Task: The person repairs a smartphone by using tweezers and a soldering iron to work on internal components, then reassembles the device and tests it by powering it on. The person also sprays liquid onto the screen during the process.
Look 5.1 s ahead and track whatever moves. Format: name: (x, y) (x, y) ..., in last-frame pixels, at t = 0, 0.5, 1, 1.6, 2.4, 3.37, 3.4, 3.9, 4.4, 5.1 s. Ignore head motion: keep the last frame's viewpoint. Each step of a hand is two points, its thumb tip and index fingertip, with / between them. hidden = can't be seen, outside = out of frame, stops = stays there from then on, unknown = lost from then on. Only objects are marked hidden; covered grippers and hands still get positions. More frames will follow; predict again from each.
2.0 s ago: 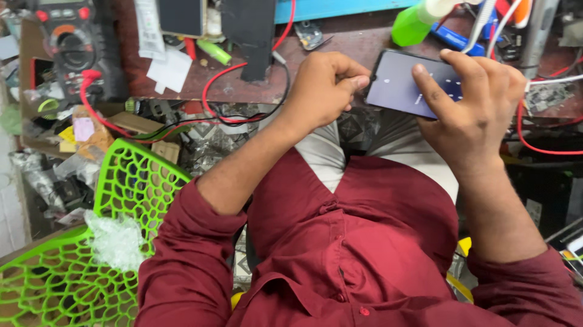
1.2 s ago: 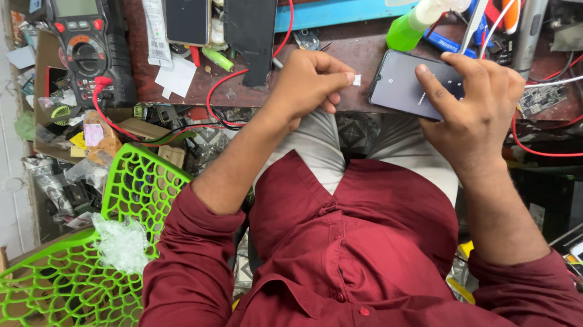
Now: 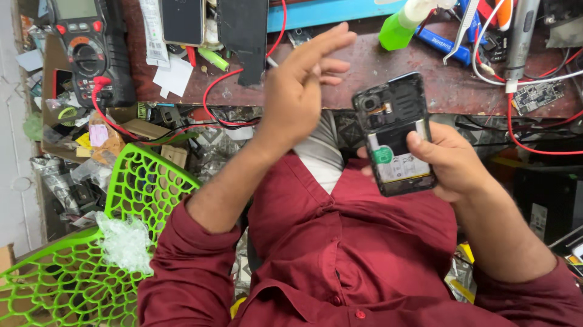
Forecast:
smartphone with exposed battery: (396, 134) (361, 144) (367, 144) (364, 140) (366, 140) (375, 110) (374, 106) (379, 91) (381, 87) (386, 84)
dark blue phone frame: (396, 134) (365, 142) (367, 148) (366, 137) (368, 138) (375, 109) (374, 105) (379, 89) (383, 89) (385, 81)
black motherboard cover: (390, 103) hidden hidden hidden hidden hidden hidden hidden hidden (341, 94)
left hand: (324, 62)/(348, 34) (363, 146)/(342, 122) (358, 149)/(349, 134) (365, 145)/(345, 119) (366, 142)/(345, 119) (349, 122)/(319, 92) (348, 118)/(314, 89) (355, 97)/(304, 76) (361, 93)/(312, 81) (353, 80)/(341, 68)
right hand: (413, 136)/(382, 133) (378, 160)/(371, 133) (387, 143)/(376, 124) (377, 154)/(376, 128) (375, 155)/(373, 131) (386, 129)/(395, 100) (389, 123)/(399, 93) (397, 99)/(399, 82) (398, 90)/(397, 77) (399, 86)/(403, 65)

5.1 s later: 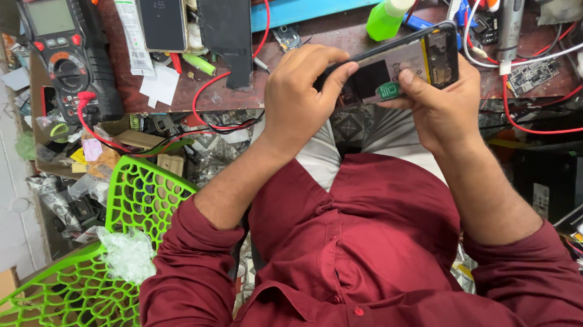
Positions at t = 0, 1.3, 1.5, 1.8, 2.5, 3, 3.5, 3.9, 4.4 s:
smartphone with exposed battery: (392, 71) (375, 136) (374, 137) (376, 136) (367, 140) (361, 106) (365, 118) (363, 130) (357, 121)
dark blue phone frame: (390, 68) (360, 136) (360, 138) (370, 137) (363, 140) (356, 115) (360, 118) (357, 123) (349, 106)
black motherboard cover: (344, 85) (368, 170) (367, 172) (369, 171) (366, 170) (382, 141) (388, 150) (385, 158) (382, 153)
left hand: (356, 69)/(342, 57) (375, 106)/(344, 94) (374, 109)/(340, 98) (375, 111)/(345, 101) (366, 105)/(358, 96) (343, 75)/(336, 71) (352, 79)/(339, 78) (364, 94)/(357, 91) (320, 67)/(322, 75)
right hand: (405, 72)/(408, 50) (372, 129)/(368, 116) (371, 129)/(368, 117) (370, 124)/(368, 117) (364, 132)/(365, 127) (370, 110)/(372, 79) (366, 123)/(369, 92) (360, 131)/(365, 104) (368, 126)/(365, 97)

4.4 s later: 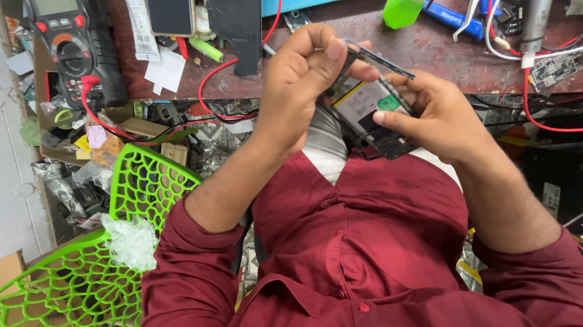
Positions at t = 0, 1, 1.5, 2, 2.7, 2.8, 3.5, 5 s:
smartphone with exposed battery: (369, 109) (400, 95) (389, 110) (388, 126) (391, 115) (387, 94) (385, 69) (348, 81)
dark blue phone frame: (364, 91) (208, 17) hidden hidden (173, 0) (173, 0) hidden hidden
black motherboard cover: (394, 144) (422, 134) (412, 147) (431, 142) (452, 104) (440, 78) (405, 28) (354, 46)
left hand: (335, 48)/(336, 58) outside unknown
right hand: (380, 115)/(378, 84) (437, 60)/(408, 64) (429, 78)/(396, 73) (404, 150)/(400, 94) (430, 128)/(488, 25) (429, 110)/(463, 24) (425, 61)/(430, 22) (400, 73)/(409, 39)

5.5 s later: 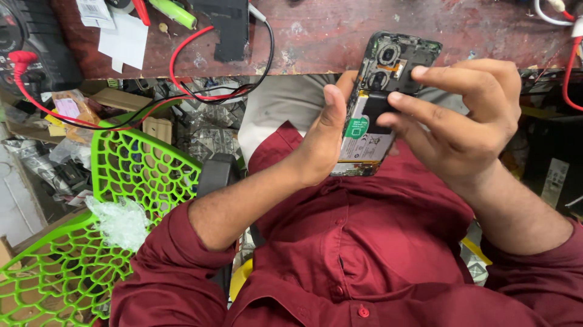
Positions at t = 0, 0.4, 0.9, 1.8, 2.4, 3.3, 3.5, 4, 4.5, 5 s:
smartphone with exposed battery: (378, 107) (391, 111) (387, 107) (384, 101) (397, 117) (400, 110) (399, 110) (398, 109) (413, 139) (422, 169)
black motherboard cover: (399, 69) (408, 70) (405, 68) (402, 69) (424, 89) (429, 83) (427, 82) (424, 82) (448, 98) (468, 131)
left hand: (324, 90)/(380, 85) (335, 98)/(388, 86) (354, 83)/(391, 86) (359, 89)/(396, 101) (363, 92)/(413, 120) (373, 82)/(421, 113) (373, 82)/(419, 112) (366, 76)/(416, 114) (375, 102)/(432, 150) (385, 137)/(428, 199)
right hand: (381, 120)/(396, 97) (398, 124)/(411, 103) (414, 105)/(422, 98) (436, 101)/(448, 83) (445, 99)/(488, 46) (454, 90)/(498, 66) (453, 89)/(495, 71) (453, 89)/(497, 57) (463, 122)/(548, 79) (456, 159)/(514, 103)

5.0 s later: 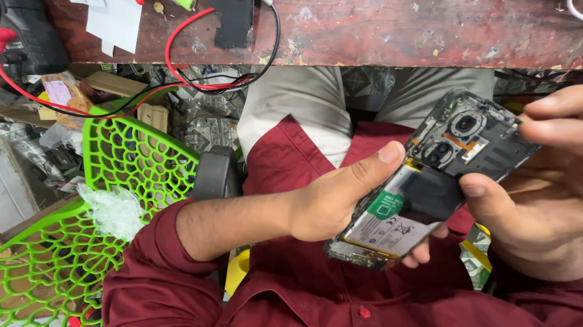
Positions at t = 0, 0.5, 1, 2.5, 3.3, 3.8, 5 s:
smartphone with exposed battery: (426, 180) (412, 177) (368, 94) (374, 75) (377, 79) (383, 80) (377, 77)
black motherboard cover: (478, 142) (453, 127) (384, 74) (388, 52) (395, 58) (401, 57) (392, 56)
left hand: (388, 144)/(431, 211) (380, 144)/(431, 194) (383, 101)/(379, 98) (376, 93)/(377, 56) (377, 97)/(377, 55) (381, 96)/(376, 52) (380, 87)/(368, 62)
right hand: (463, 171)/(532, 115) (450, 150)/(495, 109) outside (493, 174)/(525, 139) (531, 170)/(520, 134) (535, 175)/(524, 140) (539, 179)/(538, 141)

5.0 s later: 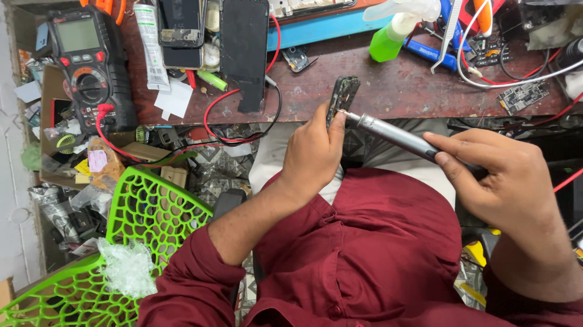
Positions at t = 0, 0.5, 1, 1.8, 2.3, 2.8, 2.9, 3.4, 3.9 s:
smartphone with exposed battery: (340, 109) (328, 73) (356, 90) (358, 79) (374, 114) (357, 118) (346, 116) (341, 119) (422, 149)
black motherboard cover: (344, 94) (309, 19) (350, 53) (357, 38) (387, 83) (397, 110) (398, 102) (368, 49) (395, 65)
silver electric screwdriver: (405, 140) outside outside outside (559, 8) stops
left hand: (341, 114)/(335, 102) (306, 58)/(321, 46) (342, 73)/(363, 66) (339, 59)/(372, 62) (332, 103)/(382, 95) (318, 108)/(370, 104) (304, 109)/(356, 100) (279, 116)/(354, 96) (336, 131)/(427, 121)
right hand: (441, 157)/(433, 133) (570, 28)/outside (484, 36)/(523, 0) outside (384, 104)/(411, 54) (415, 104)/(424, 98) (420, 99)/(431, 94) (384, 92)/(379, 78) (476, 113)/(494, 89)

